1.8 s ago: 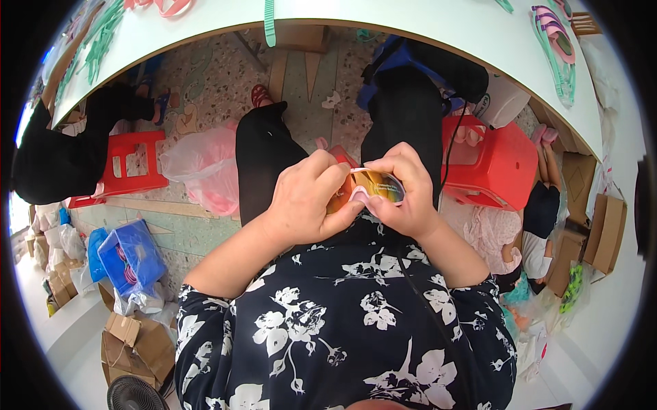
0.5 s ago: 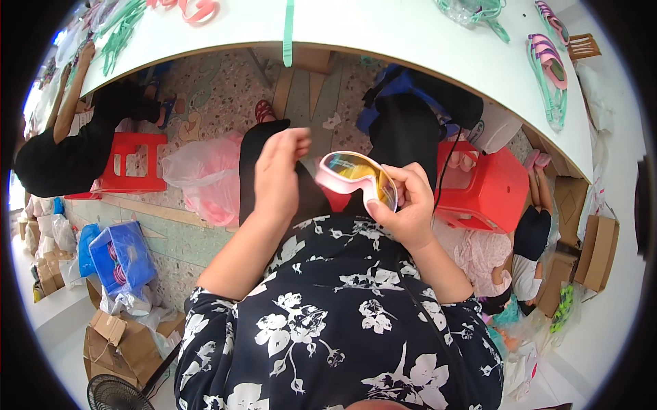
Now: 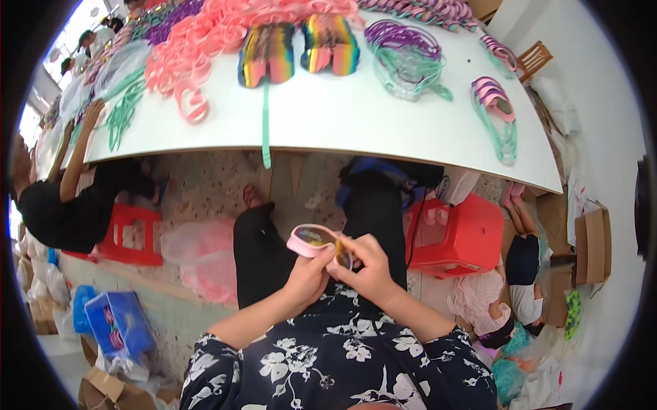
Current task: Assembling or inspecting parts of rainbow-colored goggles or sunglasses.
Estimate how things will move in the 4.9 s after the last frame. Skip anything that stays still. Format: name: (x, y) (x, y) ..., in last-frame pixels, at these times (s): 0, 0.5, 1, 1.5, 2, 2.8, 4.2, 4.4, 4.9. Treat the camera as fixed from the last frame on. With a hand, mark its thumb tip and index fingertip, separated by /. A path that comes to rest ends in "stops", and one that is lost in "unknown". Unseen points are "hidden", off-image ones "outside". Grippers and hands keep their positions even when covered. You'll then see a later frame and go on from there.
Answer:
rainbow goggle lens with pink seal: (321, 246) (322, 247) (309, 237) (306, 237) (331, 244) (324, 242) (373, 252) (376, 258) (376, 259)
purple goggle frame with green strap: hidden hidden (417, 42) (437, 46) (336, 250) (326, 249) (373, 251) (377, 255) (377, 256)
left hand: (330, 246)/(336, 236) (334, 261)/(337, 246) (323, 244)/(327, 238) (324, 244)/(326, 235) (347, 255)/(352, 244) (338, 253)/(338, 235) (380, 251)/(376, 227) (380, 258)/(379, 233) (380, 260)/(378, 236)
right hand: (331, 268)/(341, 240) (325, 256)/(329, 229) (415, 26)/(408, 33) (465, 36)/(451, 33) (365, 250)/(362, 241) (352, 256)/(350, 244) (384, 256)/(388, 246) (393, 257)/(395, 247) (388, 255)/(386, 241)

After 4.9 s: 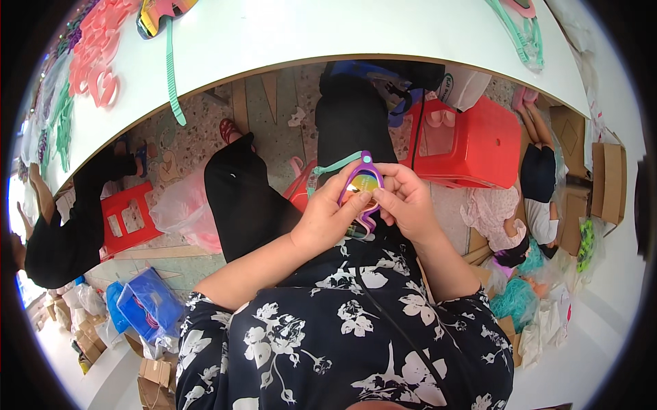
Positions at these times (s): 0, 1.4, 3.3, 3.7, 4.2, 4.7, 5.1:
left hand: (366, 197)/(362, 164) (348, 182)/(348, 180) (362, 188)/(359, 171) (362, 184)/(357, 170) (362, 181)/(353, 163) (345, 211)/(335, 208) (352, 211)/(339, 207)
right hand: (376, 191)/(372, 170) (374, 177)/(373, 172) (376, 196)/(381, 191) (372, 204)/(378, 191) (365, 204)/(377, 188) (362, 209)/(375, 184) (364, 210)/(377, 185)

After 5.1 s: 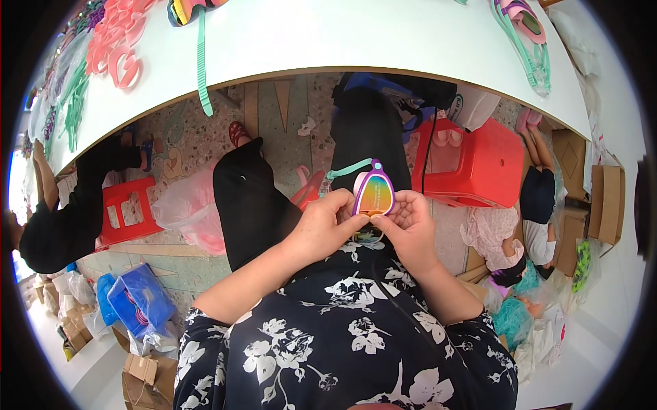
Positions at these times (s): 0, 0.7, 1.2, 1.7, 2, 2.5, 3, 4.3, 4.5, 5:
rainbow goggle lens with pink seal: (374, 200) (376, 196) (367, 195) (359, 192) (366, 208) (372, 218) (377, 222) (356, 207) (354, 206) (340, 212)
purple goggle frame with green strap: (375, 199) (377, 195) (365, 191) (355, 196) (364, 209) (373, 213) (378, 217) (356, 203) (353, 203) (338, 212)
left hand: (364, 219)/(352, 215) (369, 209)/(358, 203) (353, 188)/(341, 172) (330, 182)/(328, 165) (347, 198)/(349, 176) (364, 198)/(365, 183) (376, 205)/(371, 203) (337, 203)/(337, 203) (340, 206)/(337, 206) (334, 224)/(313, 202)
right hand: (376, 219)/(390, 196) (394, 207)/(400, 191) (388, 197)/(373, 163) (351, 232)/(384, 183) (365, 231)/(385, 189) (383, 197)/(385, 191) (384, 210)/(377, 197) (359, 217)/(365, 179) (358, 219)/(364, 182) (346, 208)/(336, 172)

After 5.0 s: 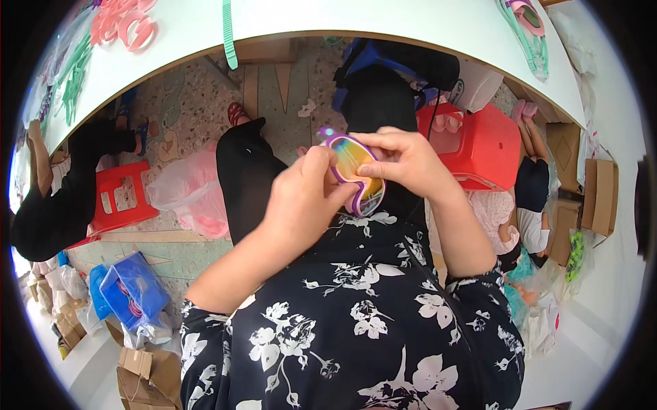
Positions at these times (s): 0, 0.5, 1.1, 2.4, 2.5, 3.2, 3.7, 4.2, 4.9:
rainbow goggle lens with pink seal: (358, 174) (339, 177) (359, 183) (365, 184) (364, 185) (363, 182) (355, 197) (353, 202) (368, 183)
purple goggle frame with green strap: (356, 174) (339, 176) (359, 182) (365, 185) (363, 185) (360, 181) (355, 197) (353, 201) (367, 183)
left hand: (353, 185)/(333, 161) (334, 182)/(325, 152) (355, 195)/(342, 159) (363, 200)/(354, 167) (361, 196)/(352, 168) (351, 169)/(347, 164) (346, 222)/(346, 174) (349, 223)/(341, 182) (359, 192)/(356, 160)
right hand: (363, 171)/(353, 136) (363, 194)/(369, 166) (371, 207)/(377, 165) (367, 199)/(373, 167) (368, 202)/(368, 167) (358, 197)/(360, 167) (371, 218)/(367, 179) (369, 220)/(365, 181) (365, 190)/(376, 162)

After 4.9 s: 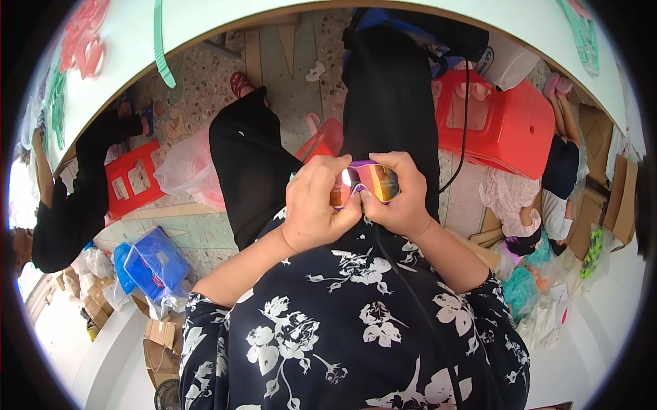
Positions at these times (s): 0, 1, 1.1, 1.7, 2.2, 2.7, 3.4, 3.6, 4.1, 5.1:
rainbow goggle lens with pink seal: (364, 182) (363, 204) (383, 165) hidden hidden hidden hidden hidden hidden hidden
purple goggle frame with green strap: (363, 181) (372, 202) (380, 175) hidden hidden hidden hidden hidden hidden hidden
pink goggle seal: (90, 58) (90, 58) (90, 58) (90, 58) (90, 58) (90, 58) (81, 56) (76, 64) (232, 184) (284, 173)
rainbow goggle lens: hidden outside outside outside outside outside outside outside (268, 175) (320, 169)
left hand: (352, 194)/(347, 160) (325, 201)/(353, 151) (335, 184)/(347, 113) (319, 142)/(314, 113) (327, 144)/(322, 120) (326, 168)/(323, 146) (105, 49)/(98, 47) (78, 74)/(81, 76) (222, 180)/(254, 166) (264, 152)/(278, 155)
right hand: (361, 191)/(375, 158) (357, 145)/(345, 128) (433, 124)/(423, 115) unknown

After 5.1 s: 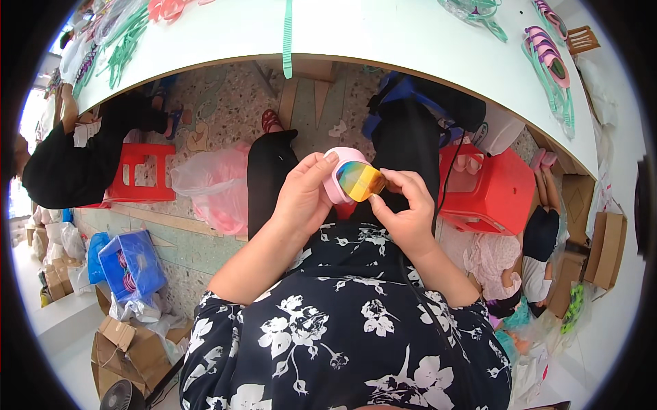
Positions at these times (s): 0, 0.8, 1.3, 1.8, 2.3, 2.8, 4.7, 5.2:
pink goggle seal: (340, 174) (339, 180) (339, 181) (331, 190) (327, 189) (326, 192) (337, 204) (334, 201)
rainbow goggle lens: (362, 181) (358, 182) (359, 182) (352, 187) (348, 192) (343, 194) (336, 192) (333, 190)
left hand: (330, 154)/(338, 160) (333, 156)/(335, 156) (339, 191)/(334, 158) (343, 204)/(345, 163) (345, 217)/(345, 169) (345, 224)/(350, 171) (328, 215)/(336, 170) (327, 216)/(331, 166)
right hand: (375, 198)/(385, 172) (368, 200)/(377, 174) (370, 199)/(378, 175) (364, 206)/(368, 180) (362, 209)/(366, 184) (357, 211)/(365, 189) (357, 221)/(360, 184) (349, 228)/(358, 184)

